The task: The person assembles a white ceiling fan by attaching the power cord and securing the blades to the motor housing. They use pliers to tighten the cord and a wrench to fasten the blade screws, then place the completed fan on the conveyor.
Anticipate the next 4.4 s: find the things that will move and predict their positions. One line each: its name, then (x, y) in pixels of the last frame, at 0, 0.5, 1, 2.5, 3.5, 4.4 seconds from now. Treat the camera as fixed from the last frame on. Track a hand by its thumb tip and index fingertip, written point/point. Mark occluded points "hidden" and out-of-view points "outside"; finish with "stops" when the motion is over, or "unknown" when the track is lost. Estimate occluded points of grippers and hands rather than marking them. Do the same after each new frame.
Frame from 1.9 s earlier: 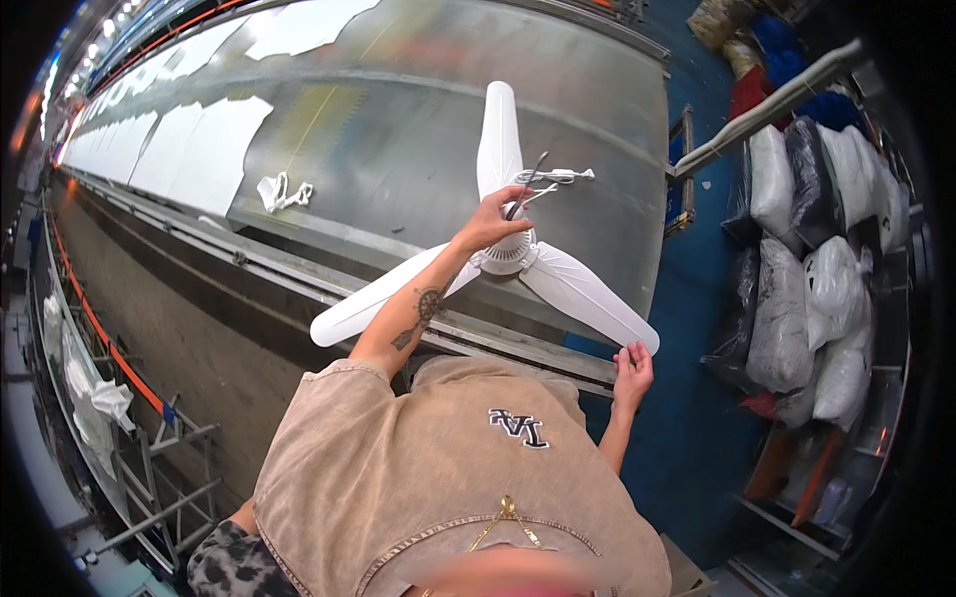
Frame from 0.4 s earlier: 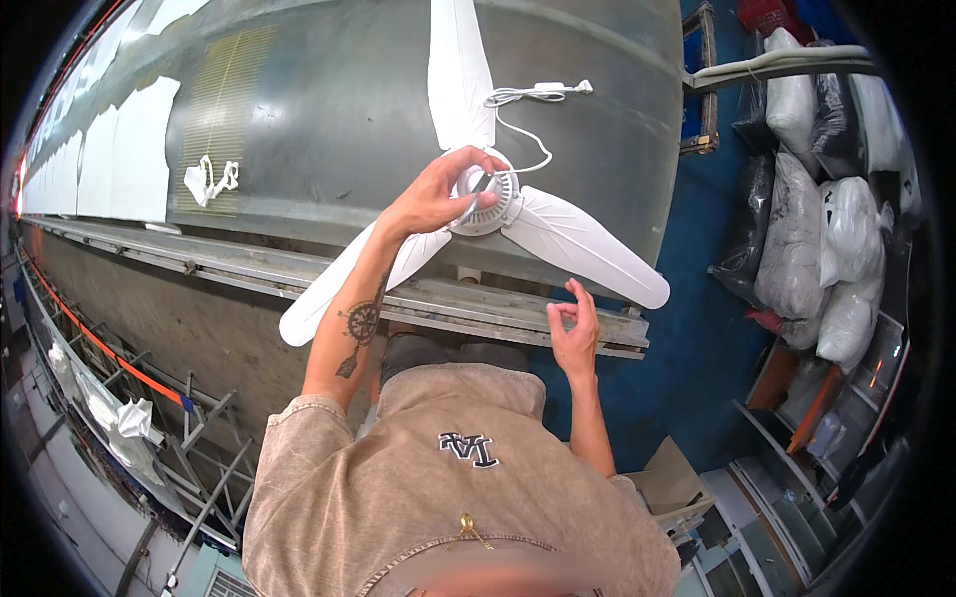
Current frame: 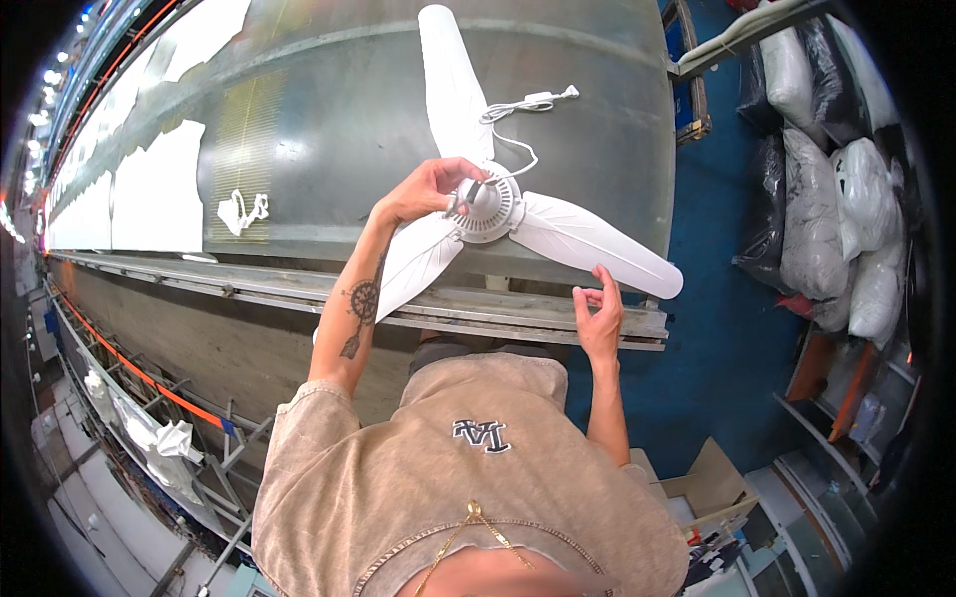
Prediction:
white three-blade ceiling fan with cord: (482, 206) (483, 207) (475, 203) (475, 203) (418, 215) (61, 284)
left hand: (473, 208)/(485, 183) (476, 193)/(483, 178) (426, 248)/(422, 218) (350, 476)/(356, 471) (313, 416)/(316, 411) (192, 349)/(194, 342)
right hand: (578, 290)/(599, 266) (549, 243)/(569, 209) (556, 306)/(568, 282) (422, 457)/(426, 453) (400, 120)/(398, 140) unknown

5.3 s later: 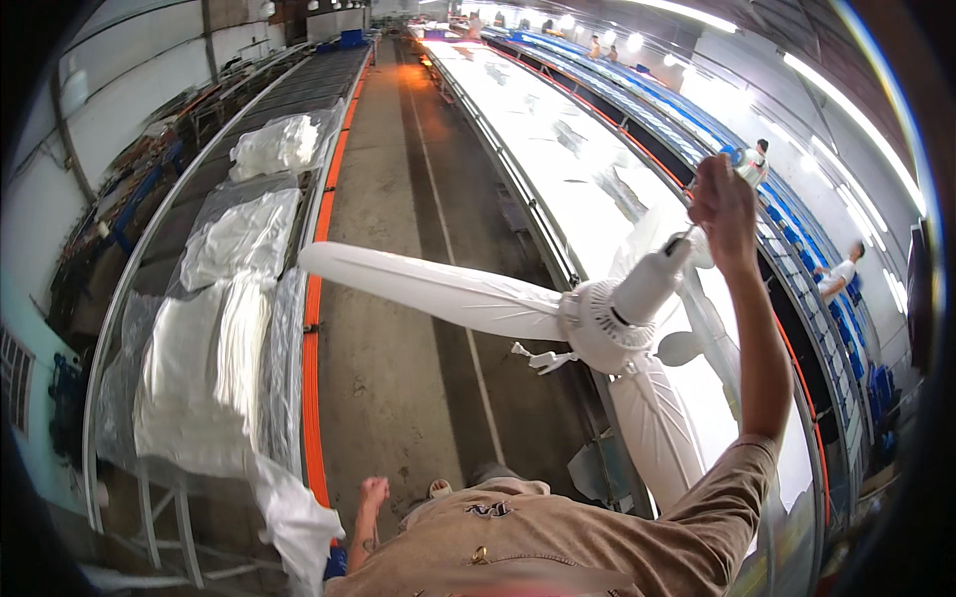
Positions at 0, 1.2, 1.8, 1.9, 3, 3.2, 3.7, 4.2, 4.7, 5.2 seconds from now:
white three-blade ceiling fan with cord: (606, 324) (411, 120) (398, 78) (398, 77) (381, 56) (375, 55) (371, 40) (383, 40) (386, 39) (391, 41)
left hand: (386, 478)/(386, 481) (408, 156)/(413, 156) (398, 101)/(401, 104) (395, 99)/(397, 102) (379, 73)/(378, 75) (374, 71)/(374, 74) (370, 49)/(369, 49) (381, 43)/(379, 44) (386, 41)/(387, 42) (390, 40)/(391, 42)
right hand: (724, 153)/(695, 172) (419, 62)/(414, 73) (404, 42)/(400, 50) (400, 42)/(397, 50) (385, 33)/(385, 38) (375, 35)/(375, 40) (370, 33)/(372, 37) (377, 34)/(380, 38) (383, 35)/(384, 37) (405, 43)/(408, 42)

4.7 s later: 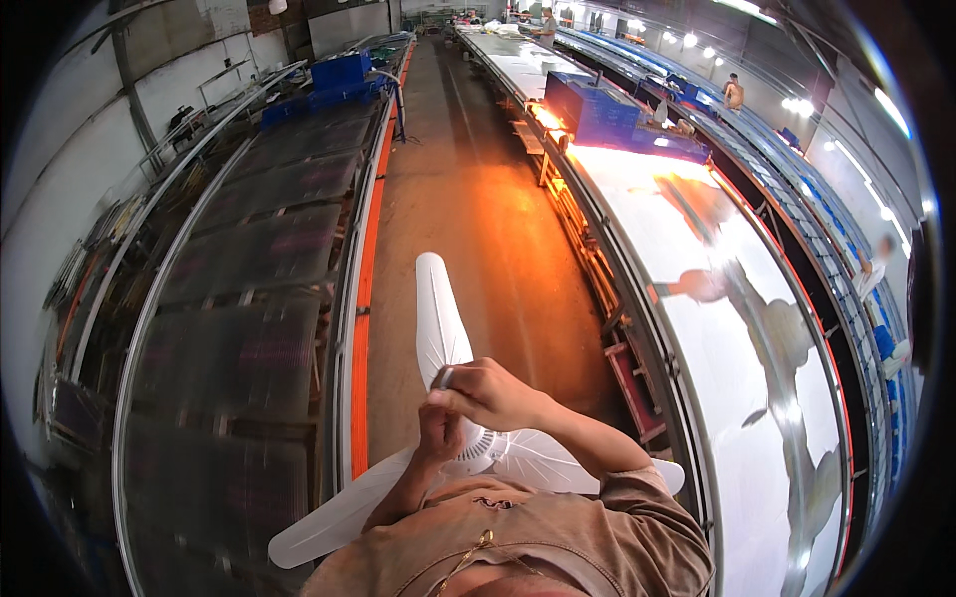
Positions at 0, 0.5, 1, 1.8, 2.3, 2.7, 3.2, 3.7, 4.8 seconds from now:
white three-blade ceiling fan with cord: (468, 442) (462, 210) (443, 137) (444, 59) (452, 57) (457, 44) (451, 45) (450, 35) (445, 25)
left hand: (460, 402)/(467, 397) (455, 189)/(461, 202) (432, 110)/(437, 117) (437, 44)/(439, 50) (447, 44)/(448, 48) (452, 40)/(454, 43) (447, 37)/(448, 39) (447, 33)/(448, 35) (442, 24)/(444, 26)
right hand: (432, 407)/(443, 399) (539, 213)/(546, 203) (471, 150)/(474, 158) (471, 81)/(477, 78) (476, 69)/(480, 69) (478, 60)/(482, 61) (457, 51)/(454, 49) (461, 43)/(461, 43) (469, 25)/(470, 27)

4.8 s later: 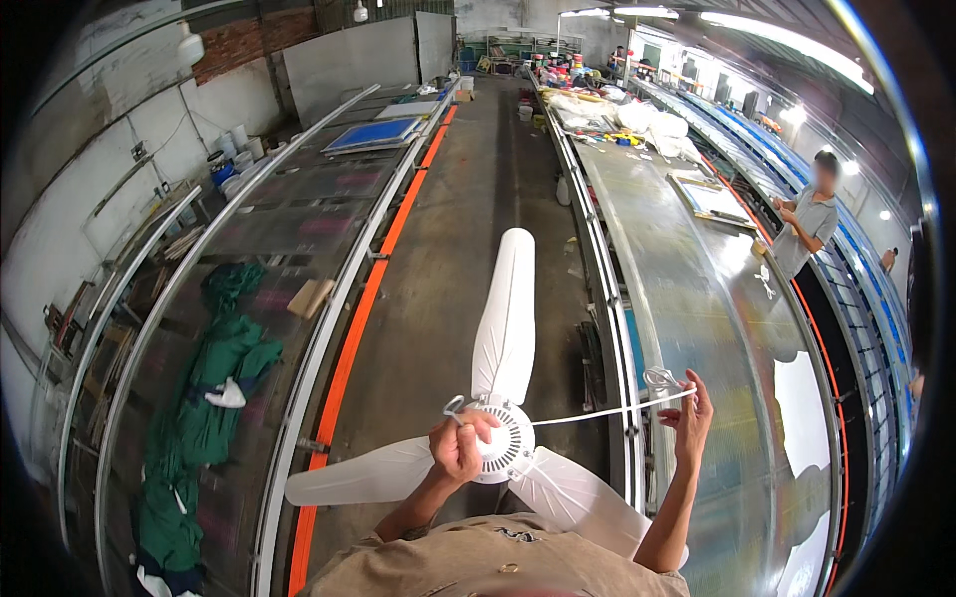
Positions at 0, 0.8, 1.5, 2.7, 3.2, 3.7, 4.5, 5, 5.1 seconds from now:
white three-blade ceiling fan with cord: (493, 439) (519, 183) (546, 124) (594, 118) (592, 128) (590, 132) (591, 135) stops
left hand: (465, 420)/(480, 430) (502, 166)/(508, 172) (555, 115)/(557, 120) (607, 113)/(605, 117) (606, 123)/(604, 127) (600, 127)/(598, 132) (602, 132)/(600, 136) stops
right hand: (688, 384)/(684, 376) (609, 124)/(617, 116) (590, 59)/(589, 48) (618, 105)/(619, 98) (615, 110)/(618, 104) (619, 113)/(622, 107) stops

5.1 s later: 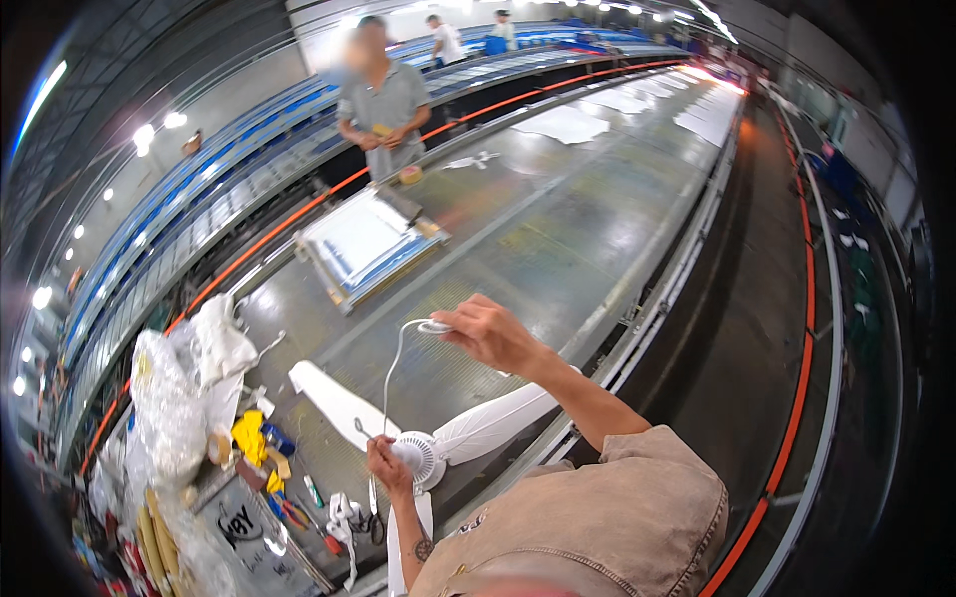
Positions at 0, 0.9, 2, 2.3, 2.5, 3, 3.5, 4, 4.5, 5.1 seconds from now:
left hand: (379, 439)/(390, 444) (393, 440)/(382, 427) (396, 440)/(400, 432) (397, 435)/(395, 421) (392, 422)/(387, 408) (405, 434)/(404, 426) stops
right hand: (445, 336)/(436, 316) (455, 339)/(444, 316) (419, 312)/(389, 294) (398, 325)/(378, 317) (382, 347)/(370, 350) (438, 325)/(434, 335) (481, 356)/(482, 364) (476, 374)/(476, 368) (418, 414)/(396, 405) (406, 408)/(410, 407)

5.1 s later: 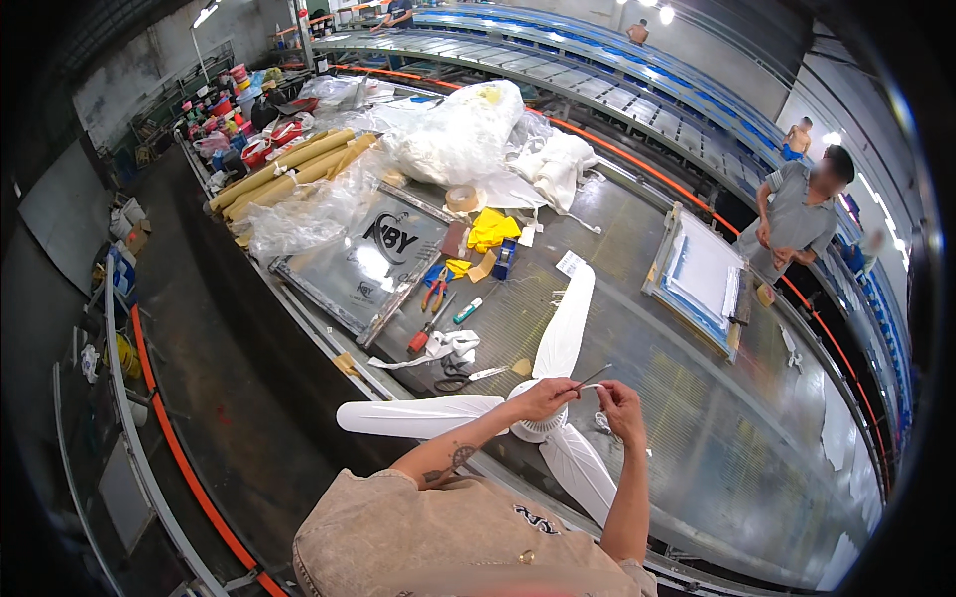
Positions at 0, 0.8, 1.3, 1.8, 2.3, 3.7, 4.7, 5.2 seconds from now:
left hand: (574, 395)/(581, 391) (563, 392)/(575, 390) (563, 395)/(580, 389) (555, 389)/(568, 377) (556, 390)/(560, 393) (572, 371)/(574, 388) (573, 384)/(574, 390) (575, 383)/(581, 390)
right hand: (598, 391)/(598, 393) (592, 372)/(586, 378) (599, 381)/(592, 381) (603, 379)/(596, 374) (605, 378)/(606, 356) (575, 352)/(582, 358) (588, 343)/(580, 347) (592, 341)/(586, 341)

